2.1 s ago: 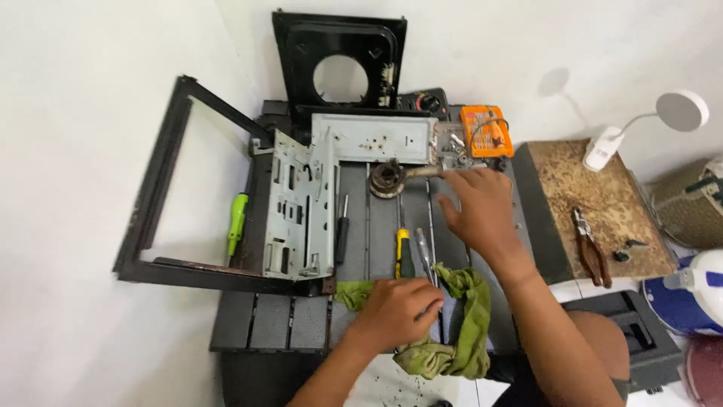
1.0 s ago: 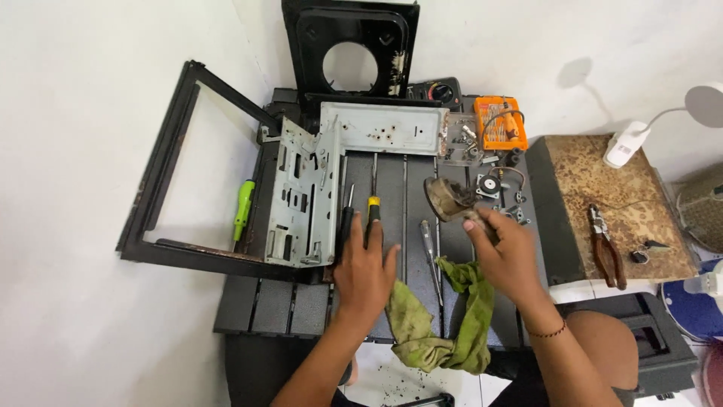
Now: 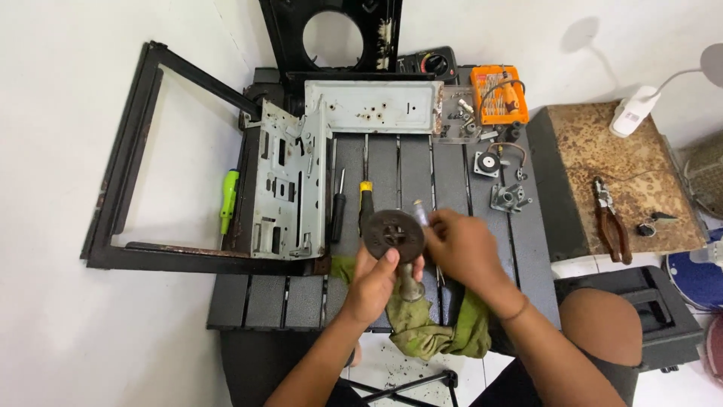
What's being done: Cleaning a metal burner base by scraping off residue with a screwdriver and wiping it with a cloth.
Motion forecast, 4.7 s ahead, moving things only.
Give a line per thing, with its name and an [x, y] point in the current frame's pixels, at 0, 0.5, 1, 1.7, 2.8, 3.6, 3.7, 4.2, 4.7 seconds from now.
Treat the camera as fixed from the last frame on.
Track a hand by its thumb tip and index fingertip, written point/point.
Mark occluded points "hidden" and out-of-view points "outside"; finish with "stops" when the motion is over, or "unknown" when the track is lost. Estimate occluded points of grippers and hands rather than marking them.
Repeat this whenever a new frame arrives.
round metal burner base with stem: [395, 241] [402, 236] [417, 251] [414, 248] [415, 247] [420, 255] [420, 257] [419, 265] [418, 274]
clear-handled tester screwdriver: [424, 222] [516, 219] [507, 283] [504, 266] [506, 259] [525, 260] [518, 257] [516, 257] [519, 274]
left hand: [394, 252]/[405, 228] [391, 252]/[404, 230] [420, 277]/[412, 226] [427, 275]/[408, 223] [426, 272]/[412, 223] [409, 267]/[418, 230] [409, 272]/[421, 233] [406, 277]/[426, 239] [407, 291]/[425, 248]
right hand: [425, 231]/[429, 226] [511, 221]/[528, 200] [489, 282]/[494, 271] [497, 267]/[491, 250] [517, 270]/[510, 240] [524, 266]/[541, 252] [522, 264]/[534, 250] [521, 264]/[530, 248] [515, 278]/[532, 269]

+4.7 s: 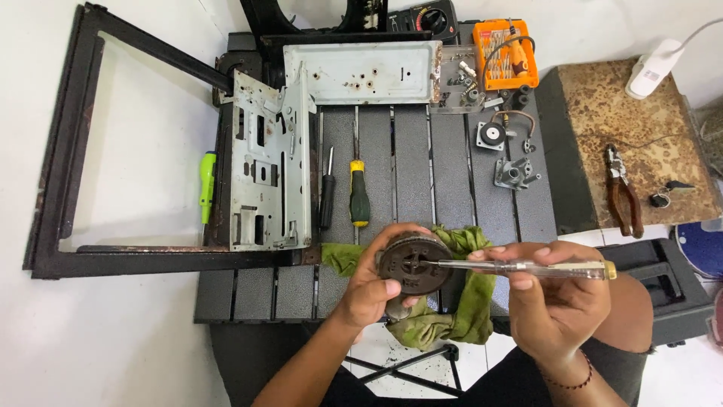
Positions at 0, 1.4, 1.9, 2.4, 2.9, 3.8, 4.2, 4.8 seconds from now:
round metal burner base with stem: [412, 266] [409, 224] [408, 222] [410, 222] [400, 230] [400, 231] [401, 231] [410, 241]
clear-handled tester screwdriver: [525, 267] [454, 288] [450, 284] [455, 270] [501, 272] [501, 285] [551, 274] [528, 322]
left hand: [400, 286]/[420, 237] [386, 233]/[406, 217] [389, 237]/[392, 209] [412, 253]/[383, 187] [418, 257]/[387, 198] [410, 253]/[387, 200] [410, 256]/[389, 203] [427, 270]/[406, 212]
right hand: [521, 273]/[541, 261] [461, 302]/[447, 296] [453, 295]/[440, 290] [450, 284]/[448, 272] [491, 280]/[493, 261] [490, 291]/[493, 278] [552, 280]/[556, 266] [523, 335]/[532, 314]

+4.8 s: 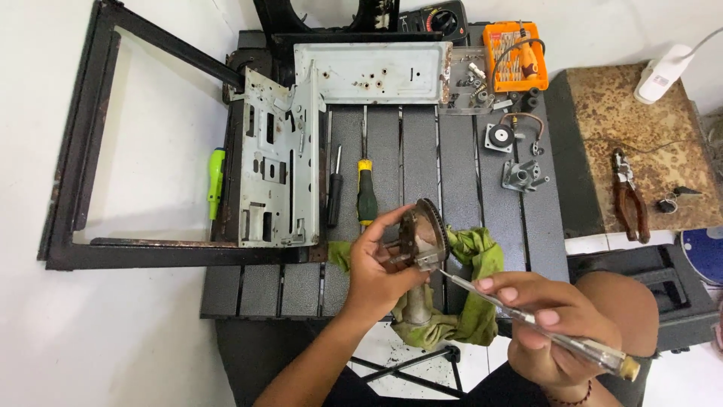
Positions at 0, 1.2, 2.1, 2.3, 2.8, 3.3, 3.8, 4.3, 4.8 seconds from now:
clear-handled tester screwdriver: [539, 324] [494, 287] [510, 252] [512, 251] [509, 254] [502, 265] [496, 285] [490, 306] [478, 289]
left hand: [436, 270]/[416, 212] [424, 259]/[407, 214] [419, 268]/[418, 220] [421, 269]/[419, 221] [420, 269]/[414, 220] [421, 268]/[415, 218] [418, 266]/[410, 216] [417, 259]/[403, 212] [419, 260]/[401, 214]
right hand: [534, 337]/[544, 316] [478, 289]/[486, 276] [504, 256]/[507, 248] [504, 257]/[513, 247] [502, 255]/[503, 247] [490, 270]/[489, 257] [478, 286]/[473, 275] [474, 301]/[471, 295] [457, 289]/[456, 275]

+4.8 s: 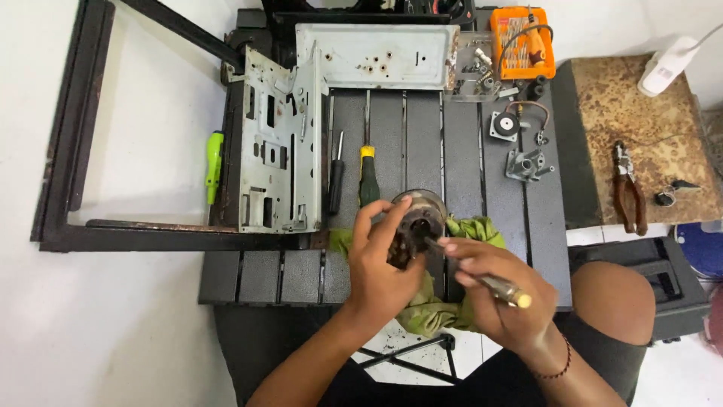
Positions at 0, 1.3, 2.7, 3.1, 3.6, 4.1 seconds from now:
clear-handled tester screwdriver: [481, 277] [513, 243] [501, 240] [499, 261] [469, 289] [482, 282]
left hand: [420, 247]/[404, 200] [419, 247]/[412, 206] [415, 248]/[414, 202] [409, 240]/[405, 205] [409, 231]/[400, 205] [399, 235]/[394, 205]
right hand: [460, 277]/[460, 263] [507, 249]/[508, 237] [480, 244]/[488, 234] [477, 266]/[481, 252] [452, 289]/[446, 278] [461, 283]/[467, 267]

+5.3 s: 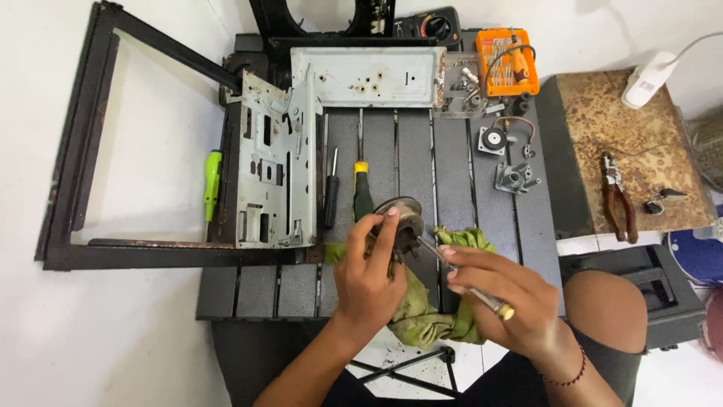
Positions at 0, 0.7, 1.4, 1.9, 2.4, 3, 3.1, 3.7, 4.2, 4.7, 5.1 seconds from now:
round metal burner base with stem: [401, 228] [403, 230] [398, 232] [393, 226] [383, 220] [392, 218] [393, 217] [391, 225] [388, 227] stops
clear-handled tester screwdriver: [467, 282] [472, 279] [451, 312] [494, 291] [494, 227] [478, 231] [474, 242] [445, 256] [436, 266] [432, 276] [433, 257]
left hand: [382, 248]/[392, 212] [389, 249]/[392, 215] [399, 247]/[380, 220] [403, 242]/[380, 205] [406, 249]/[385, 209] [406, 259]/[388, 205] [411, 250]/[394, 206] [372, 251]/[385, 207] [375, 252]/[388, 204] [371, 250]/[385, 205] [367, 251]/[385, 203]
right hand: [461, 287]/[450, 279] [454, 283]/[456, 273] [435, 326]/[433, 311] [494, 302]/[499, 291] [519, 245]/[511, 229] [491, 242]/[475, 222] [485, 254]/[475, 232] [458, 275]/[440, 244] [447, 288]/[427, 255] [436, 282]/[413, 260] [446, 276]/[431, 251]

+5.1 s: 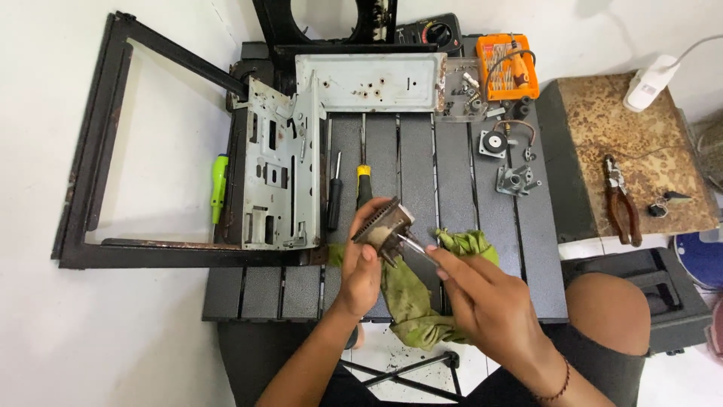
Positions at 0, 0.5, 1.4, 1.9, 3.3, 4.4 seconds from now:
round metal burner base with stem: [385, 228] [390, 228] [393, 218] [386, 216] [395, 216] [393, 212]
clear-handled tester screwdriver: [434, 258] [430, 271] [449, 256] [434, 245] [435, 243] [443, 252]
left hand: [370, 251]/[387, 205] [376, 249]/[392, 206] [382, 239]/[391, 198] [379, 238]/[383, 199] [397, 219]/[395, 215] [379, 218]/[394, 219]
right hand: [447, 276]/[432, 251] [442, 286]/[427, 260] [454, 269]/[446, 247] [447, 263]/[434, 239] [444, 255]/[425, 248] [435, 258]/[422, 228]

